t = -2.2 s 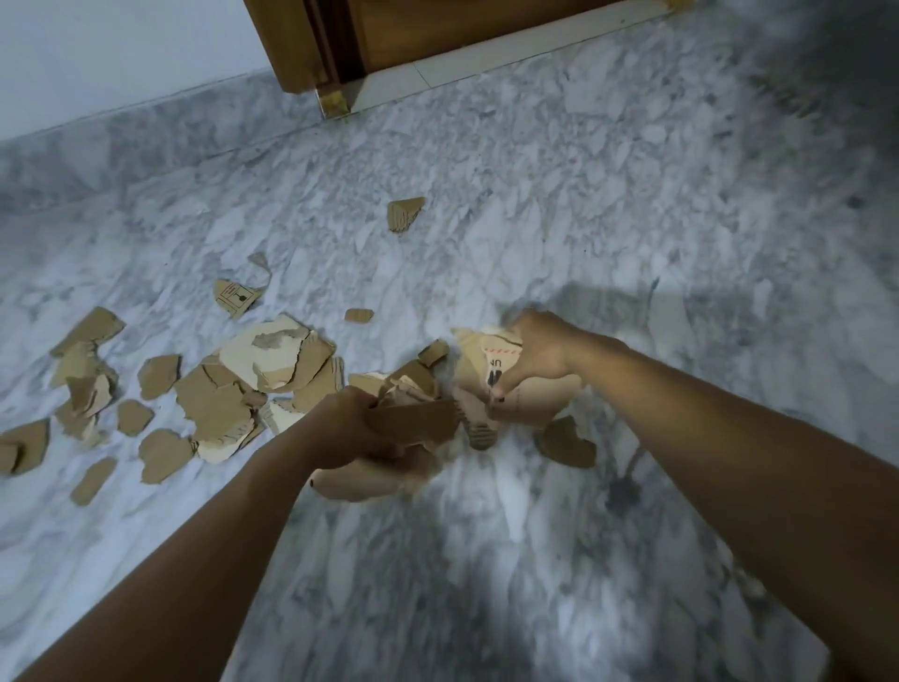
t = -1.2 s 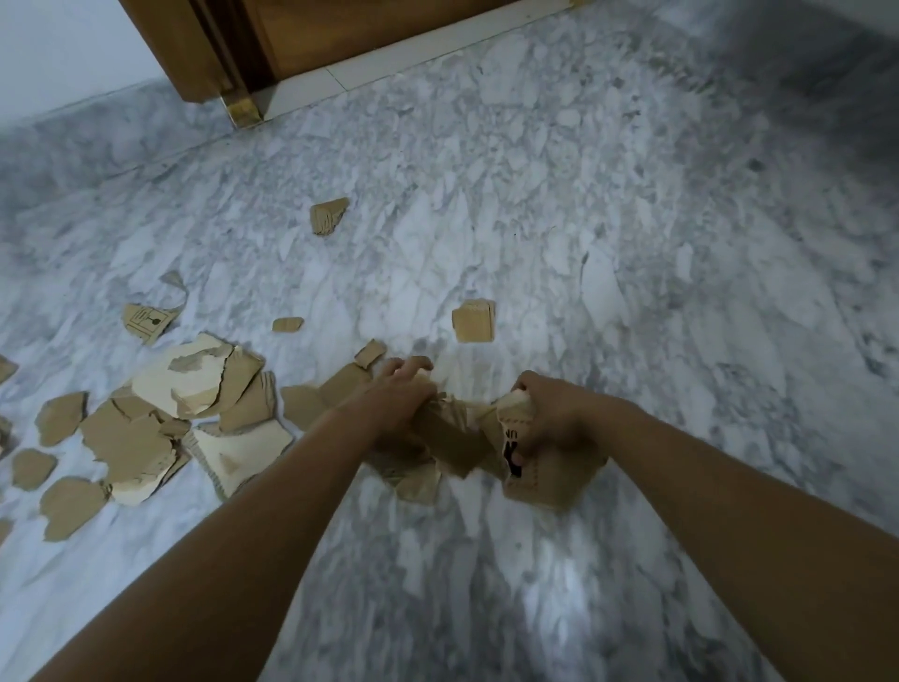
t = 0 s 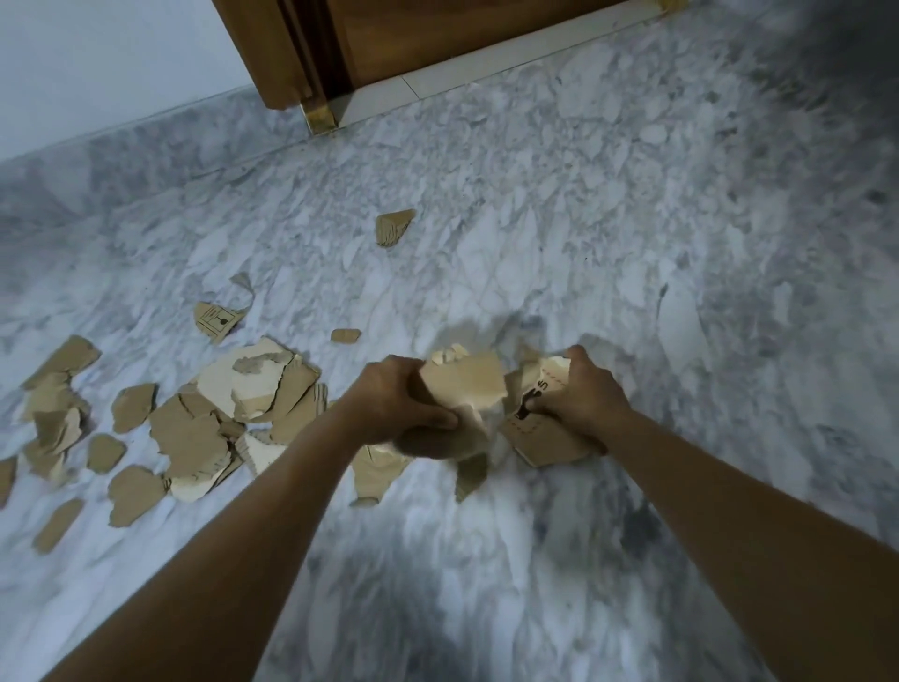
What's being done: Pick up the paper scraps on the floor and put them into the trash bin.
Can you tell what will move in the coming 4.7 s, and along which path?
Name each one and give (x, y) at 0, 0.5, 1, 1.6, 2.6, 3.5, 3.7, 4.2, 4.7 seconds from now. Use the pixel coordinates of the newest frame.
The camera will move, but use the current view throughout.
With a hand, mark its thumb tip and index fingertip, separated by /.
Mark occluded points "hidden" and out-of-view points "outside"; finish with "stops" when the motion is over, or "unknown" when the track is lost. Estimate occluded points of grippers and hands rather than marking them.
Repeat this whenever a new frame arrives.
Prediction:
bunch of brown cardboard scraps: (452, 401) (452, 390) (406, 356) (404, 451) (520, 360) hidden hidden hidden hidden
bunch of printed cardboard scraps: (542, 415) (535, 408) (518, 436) (477, 506) (581, 419) hidden hidden hidden hidden
left hand: (455, 427)/(433, 396) (457, 409)/(429, 381) (411, 378)/(386, 357) (385, 481)/(404, 406) (519, 375)/(530, 372) unknown
right hand: (526, 405)/(558, 361) (526, 401)/(561, 364) (495, 445)/(513, 413) (464, 508)/(461, 460) (579, 388)/(619, 379) unknown

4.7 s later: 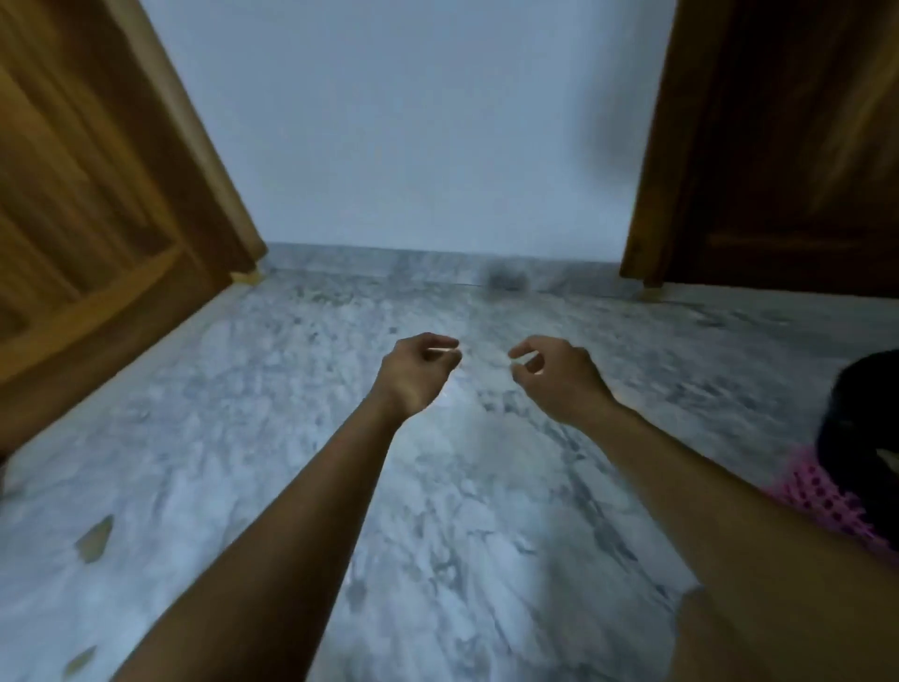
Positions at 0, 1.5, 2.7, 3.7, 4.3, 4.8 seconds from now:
bunch of pale corrugated cardboard scraps: hidden outside outside (13, 632) (17, 640) (0, 660)
left hand: (458, 354)/(459, 349) outside outside outside outside outside
right hand: (513, 364)/(511, 361) outside outside/(46, 674) (24, 635)/(58, 580) (31, 644)/(57, 603) (12, 671)/(47, 603)

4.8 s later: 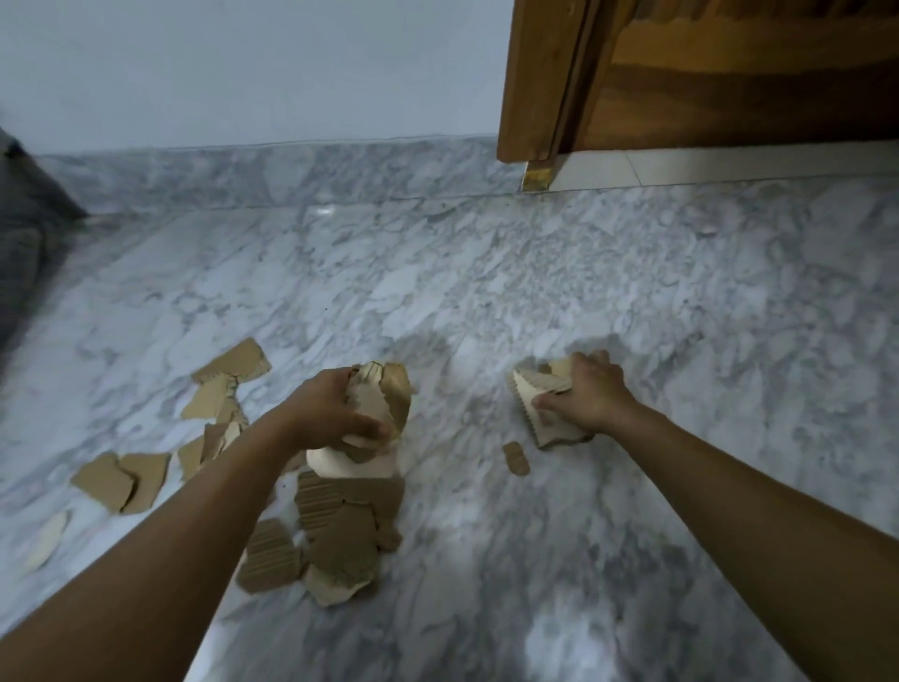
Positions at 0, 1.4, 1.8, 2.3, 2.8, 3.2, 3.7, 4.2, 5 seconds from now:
bunch of torn cardboard scraps: (372, 411) (376, 514) (275, 570) (300, 558) (278, 522) (246, 565) (257, 568) (330, 524) (330, 487)
bunch of pale corrugated cardboard scraps: (552, 404) (500, 474) (498, 473) (505, 479) (443, 487) (369, 486) (389, 469) (376, 585) (391, 496)
left hand: (394, 431)/(377, 397) (386, 541)/(357, 472) (293, 594)/(261, 532) (303, 612)/(277, 531) (288, 566)/(267, 522) (252, 602)/(239, 565) (261, 610)/(244, 562) (326, 575)/(317, 494) (319, 495)/(334, 505)
right hand: (529, 401)/(571, 360) (490, 490)/(515, 432) (493, 487)/(505, 433) (484, 497)/(504, 436) (415, 510)/(443, 425) (342, 520)/(352, 455) (352, 510)/(395, 436) (361, 597)/(361, 550) (357, 511)/(372, 475)

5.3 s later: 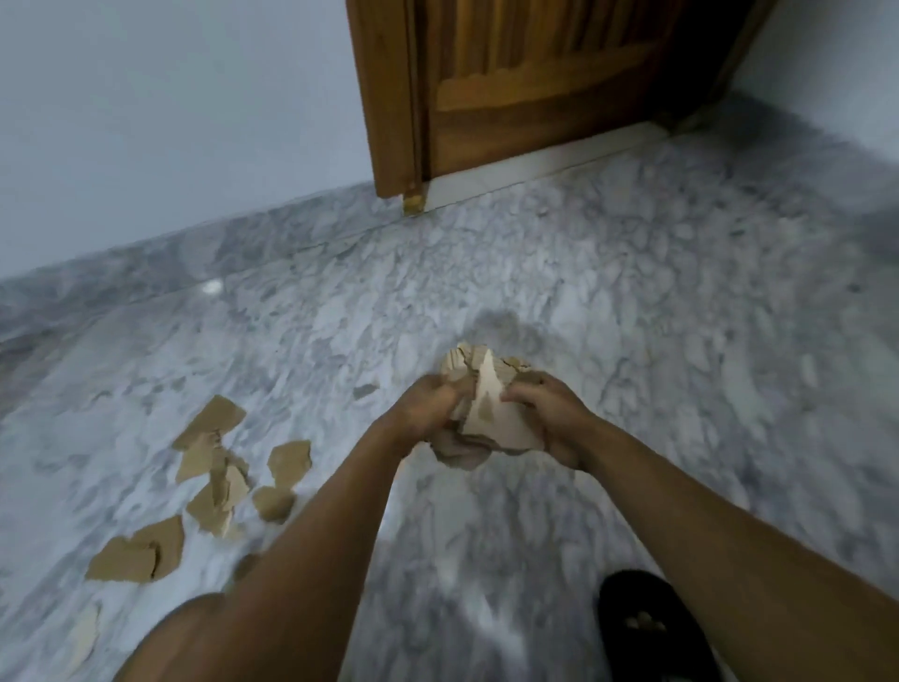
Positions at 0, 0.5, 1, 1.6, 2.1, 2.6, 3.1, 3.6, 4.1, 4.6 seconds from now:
bunch of torn cardboard scraps: (461, 404) outside hidden hidden hidden hidden hidden hidden hidden hidden
bunch of pale corrugated cardboard scraps: (499, 408) outside hidden hidden hidden hidden hidden hidden hidden hidden
handful of small cardboard scraps: (138, 553) (138, 553) (138, 553) (138, 553) (138, 553) (138, 553) (138, 553) (138, 553) (138, 553) (156, 532)
left hand: (477, 373)/(478, 395) outside unknown
right hand: (501, 397)/(498, 392) outside unknown

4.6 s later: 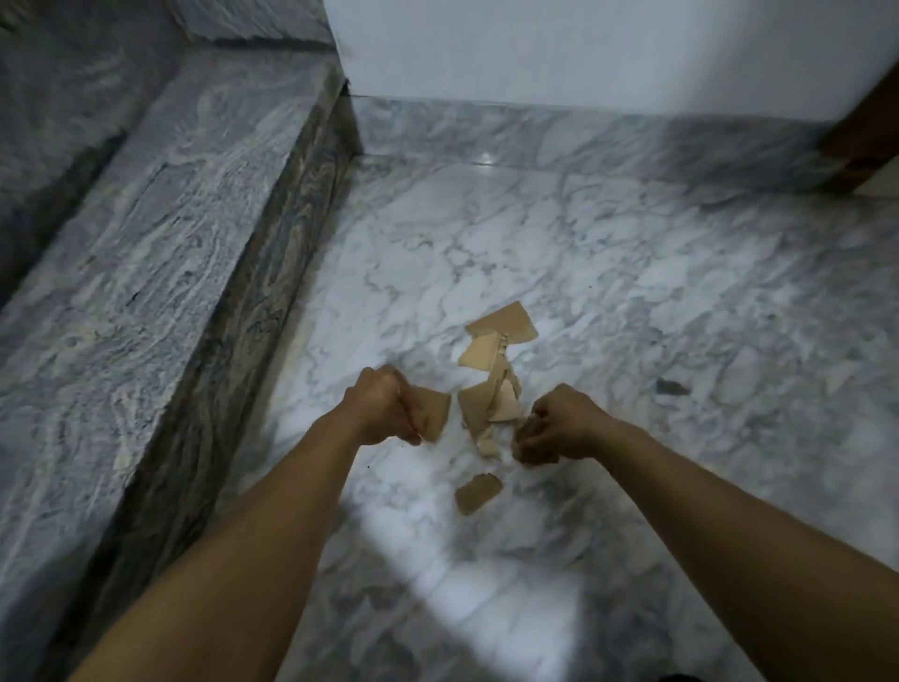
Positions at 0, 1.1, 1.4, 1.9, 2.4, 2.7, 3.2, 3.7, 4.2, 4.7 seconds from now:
handful of small cardboard scraps: (424, 412) (442, 410) (447, 410) (438, 424) (442, 413) (501, 340) (515, 350) (509, 389) (529, 387) (604, 331)
handful of small cardboard scraps: (490, 402) (490, 402) (501, 425) (501, 431) (507, 446) (586, 433) (593, 447) (586, 382) (566, 379) (660, 326)
left hand: (428, 451)/(416, 428) (434, 451)/(417, 432) (445, 440)/(432, 412) (446, 440)/(431, 408) (449, 427)/(425, 409) (511, 366)/(494, 345) (535, 364)/(514, 335) (521, 382)/(520, 378) (551, 356)/(565, 369) (656, 286)/(658, 279)
right hand: (521, 452)/(542, 441) (465, 502)/(467, 469) (477, 502)/(480, 478) (493, 447)/(517, 423) (501, 458)/(521, 441) (578, 451)/(590, 435) (594, 440)/(608, 417) (604, 386)/(598, 382) (568, 372)/(558, 364) (677, 308)/(671, 298)

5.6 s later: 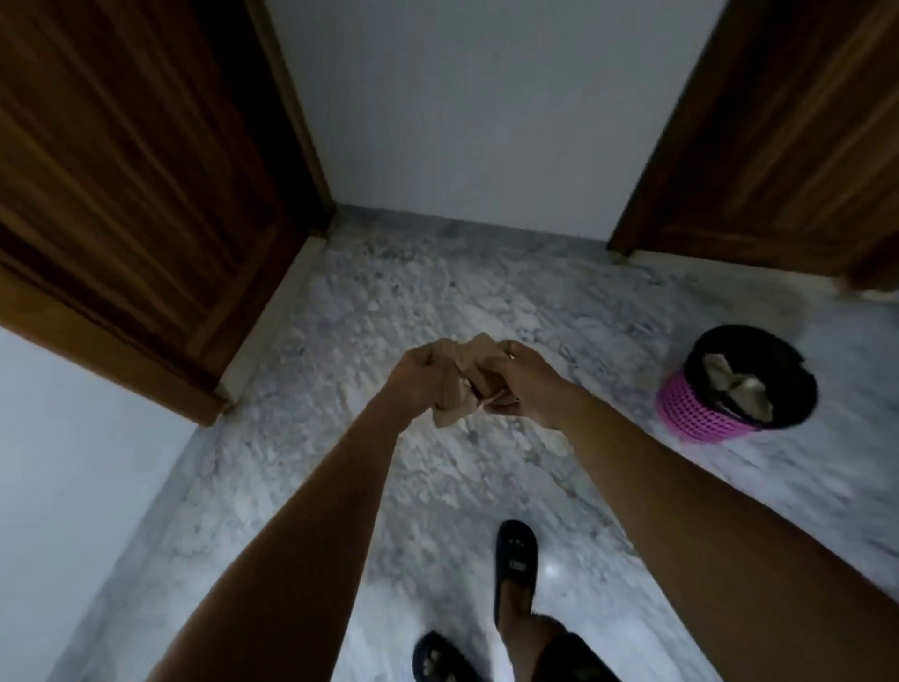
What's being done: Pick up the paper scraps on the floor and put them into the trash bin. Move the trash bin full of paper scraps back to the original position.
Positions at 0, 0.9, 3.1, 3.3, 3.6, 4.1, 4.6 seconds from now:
pink trash bin with black liner: (733, 384) (733, 384) outside outside outside outside outside
handful of small cardboard scraps: (452, 382) outside hidden hidden hidden hidden hidden
handful of small cardboard scraps: (485, 370) outside hidden hidden hidden hidden hidden
left hand: (457, 368)/(460, 379) outside outside outside outside outside outside
right hand: (480, 363)/(482, 365) outside outside outside outside outside outside

